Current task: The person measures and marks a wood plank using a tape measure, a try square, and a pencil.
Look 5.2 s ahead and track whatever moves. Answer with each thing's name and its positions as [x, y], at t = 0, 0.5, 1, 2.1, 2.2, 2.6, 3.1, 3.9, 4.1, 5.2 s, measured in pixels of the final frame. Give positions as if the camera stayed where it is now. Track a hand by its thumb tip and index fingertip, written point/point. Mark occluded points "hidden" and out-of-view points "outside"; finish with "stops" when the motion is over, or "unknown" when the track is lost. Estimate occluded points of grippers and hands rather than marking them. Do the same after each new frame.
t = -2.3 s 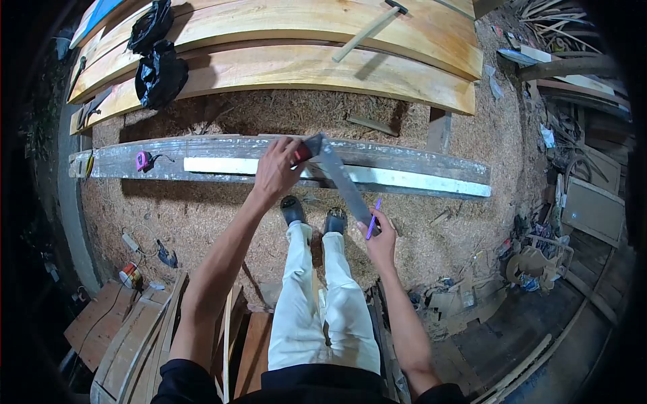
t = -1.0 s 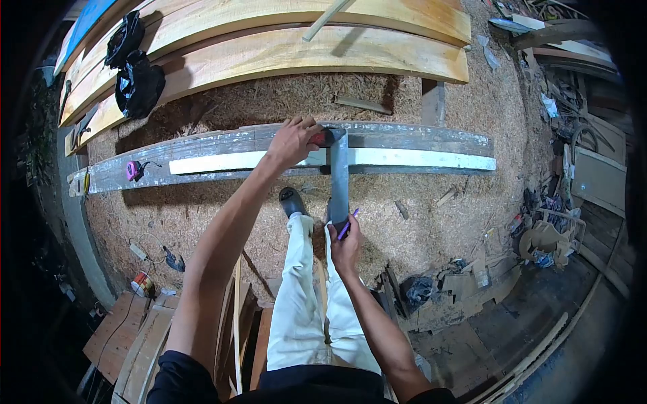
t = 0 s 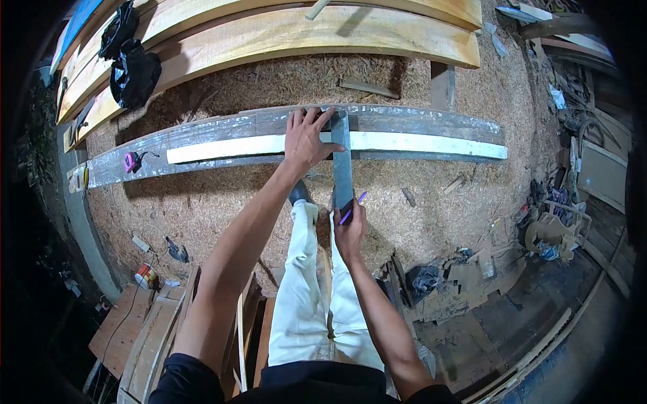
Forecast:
metal try square with red handle: [342, 160] [344, 159] [344, 160] [344, 163] [343, 164] [344, 165] [343, 165] [343, 157] [344, 156] [245, 225]
purple pencil: [353, 208] [354, 208] [354, 208] [353, 212] [363, 211] [375, 159] [366, 154] [355, 204] [362, 193] [319, 221]
left hand: [342, 152]/[331, 108] [343, 150]/[336, 108] [342, 150]/[335, 109] [342, 153]/[337, 110] [342, 153]/[337, 111] [340, 152]/[336, 111] [341, 149]/[337, 111] [342, 155]/[337, 112] [342, 155]/[337, 111] [208, 249]/[196, 239]
right hand: [337, 211]/[354, 197] [338, 211]/[355, 197] [339, 210]/[355, 197] [337, 213]/[352, 201] [350, 212]/[364, 199] [369, 157]/[370, 154] [361, 150]/[364, 151] [331, 212]/[353, 194] [336, 209]/[354, 191] [321, 261]/[310, 225]

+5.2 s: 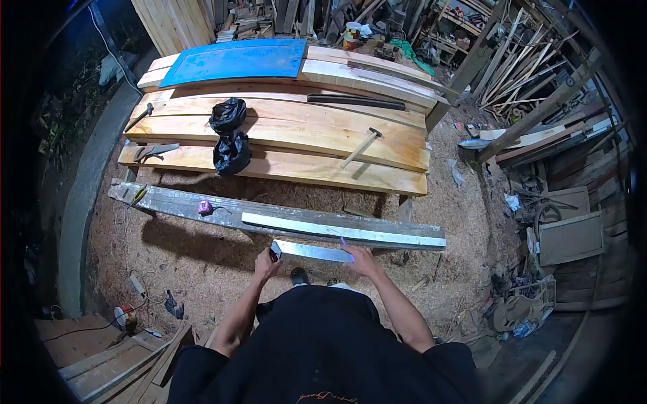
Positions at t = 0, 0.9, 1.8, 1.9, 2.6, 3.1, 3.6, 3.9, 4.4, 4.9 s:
metal try square with red handle: [306, 250] [266, 251] [185, 206] [184, 203] [191, 199] stops
purple pencil: [346, 245] [303, 231] [205, 183] [203, 180] [214, 180] [223, 198] [219, 204] [218, 204] [215, 204] [220, 207]
left hand: [280, 260]/[272, 254] [247, 266]/[237, 263] [171, 219]/[162, 212] [170, 213]/[161, 207] [178, 209]/[168, 202] [201, 214]/[199, 194] [199, 217]/[199, 204] [201, 214]/[201, 200] [201, 214]/[200, 198] [187, 239]/[186, 236]
right hand: [344, 265]/[341, 248] [308, 250]/[301, 234] [207, 196]/[201, 185] [206, 192]/[200, 183] [209, 184]/[209, 178] [222, 199]/[223, 194] [220, 206]/[220, 202] [219, 205]/[220, 201] [216, 206]/[216, 200] [213, 215]/[220, 202]

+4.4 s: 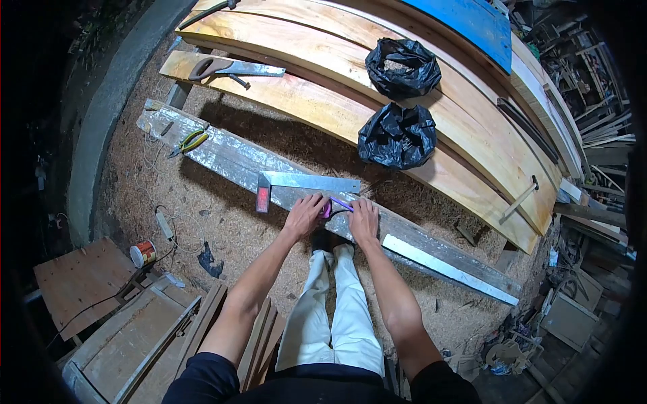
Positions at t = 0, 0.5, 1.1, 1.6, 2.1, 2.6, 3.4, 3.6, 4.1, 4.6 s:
hand saw with brown handle: [235, 68] [235, 68] [235, 68] [236, 71] [233, 76] [311, 177] [463, 373] [486, 366] [510, 356] [489, 342]
left hand: [319, 219]/[327, 196] [296, 263]/[288, 250] [184, 168]/[182, 162] [193, 63]/[189, 58] [190, 71]/[192, 69] [219, 150]/[232, 139] [447, 381]/[453, 369] [479, 373]/[484, 362] [505, 373]/[512, 363] [489, 334]/[490, 329]
right hand: [349, 214]/[352, 205] [360, 249]/[375, 229] [292, 147]/[302, 123] [218, 69]/[226, 50] [211, 64]/[213, 56] [261, 179]/[269, 146] [436, 397]/[455, 395] [468, 383]/[482, 380] [523, 367]/[516, 363] [497, 359]/[493, 362]

